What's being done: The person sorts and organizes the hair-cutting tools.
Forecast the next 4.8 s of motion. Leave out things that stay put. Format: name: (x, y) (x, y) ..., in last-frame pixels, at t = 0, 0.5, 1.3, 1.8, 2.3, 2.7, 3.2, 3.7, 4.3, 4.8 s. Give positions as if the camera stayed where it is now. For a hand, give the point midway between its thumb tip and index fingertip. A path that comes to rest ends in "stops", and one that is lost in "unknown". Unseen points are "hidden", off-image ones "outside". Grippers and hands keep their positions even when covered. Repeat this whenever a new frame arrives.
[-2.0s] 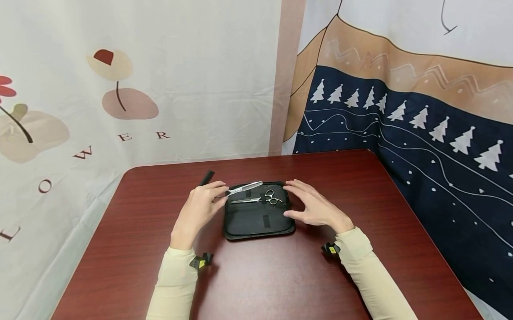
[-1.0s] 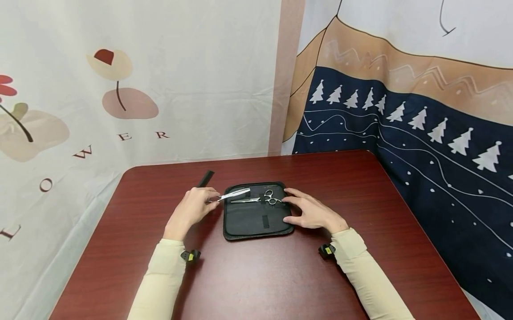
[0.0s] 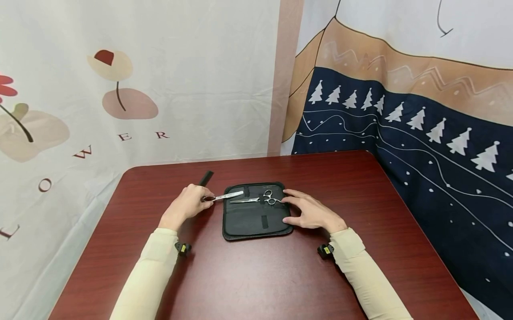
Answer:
silver thinning shears: (222, 196) (224, 196) (234, 192) (238, 190) (244, 190) (248, 189) stops
left hand: (205, 201) (211, 199) (219, 194) (222, 193) (229, 193) (233, 192) stops

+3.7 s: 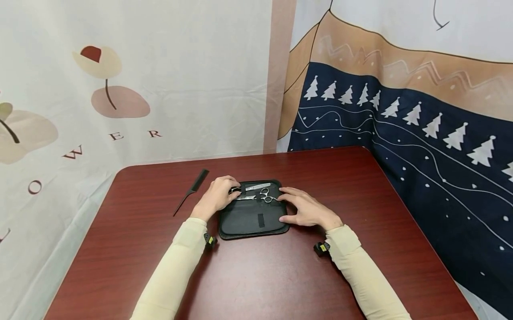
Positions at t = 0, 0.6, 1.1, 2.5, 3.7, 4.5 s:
black tail comb: (193, 188) (193, 188) (193, 188) (193, 188) (186, 194) (184, 202)
left hand: (233, 190) (233, 191) (231, 191) (179, 194) (175, 200) (169, 210)

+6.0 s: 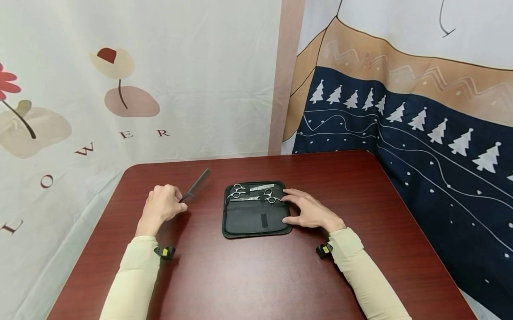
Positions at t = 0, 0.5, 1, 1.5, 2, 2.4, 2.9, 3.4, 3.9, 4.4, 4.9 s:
black tail comb: (190, 192) (195, 189) (201, 189) (210, 194) (222, 201) (225, 204) (226, 212) (227, 218) (227, 220) stops
left hand: (174, 204) (179, 200) (184, 200) (191, 203) (199, 209) (202, 211) (204, 217) (205, 222) (206, 224) stops

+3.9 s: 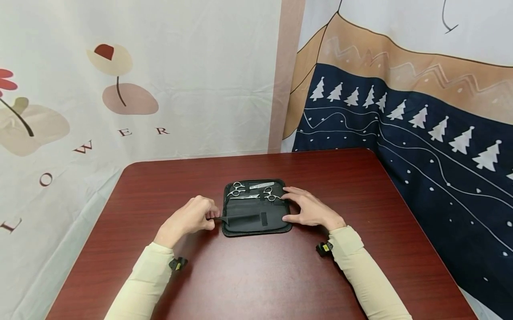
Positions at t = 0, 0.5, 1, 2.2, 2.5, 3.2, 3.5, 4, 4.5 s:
black tail comb: (227, 219) (228, 220) (228, 221) (231, 223) (232, 221) (239, 219) (242, 219) (248, 219) (254, 218)
left hand: (206, 222) (206, 223) (207, 225) (210, 226) (211, 223) (220, 220) (223, 220) (230, 220) (235, 219)

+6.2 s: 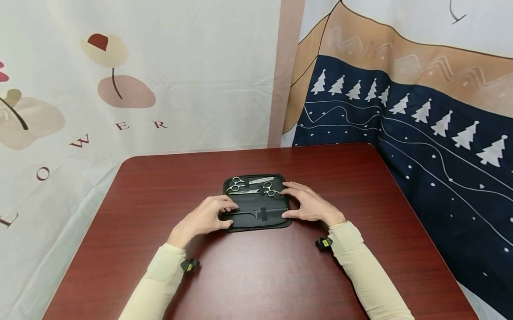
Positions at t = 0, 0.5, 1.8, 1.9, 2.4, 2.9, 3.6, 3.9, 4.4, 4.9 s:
left hand: (227, 215) (217, 194) (219, 180) (219, 179) (220, 179) (219, 179) (218, 179) (217, 179) (216, 181) (215, 186)

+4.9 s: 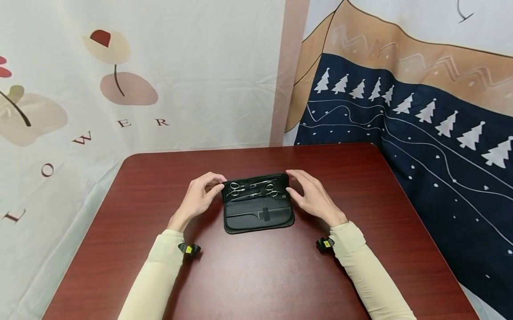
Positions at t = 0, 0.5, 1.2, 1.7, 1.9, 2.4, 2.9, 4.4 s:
black zippered tool case: (258, 203) (258, 205) (258, 210) (259, 214) stops
left hand: (217, 184) (217, 189) (217, 198) (217, 207) (217, 210) (217, 220) (218, 226) (234, 217)
right hand: (280, 181) (279, 181) (279, 190) (280, 198) (281, 202) (282, 213) (282, 221) (283, 225)

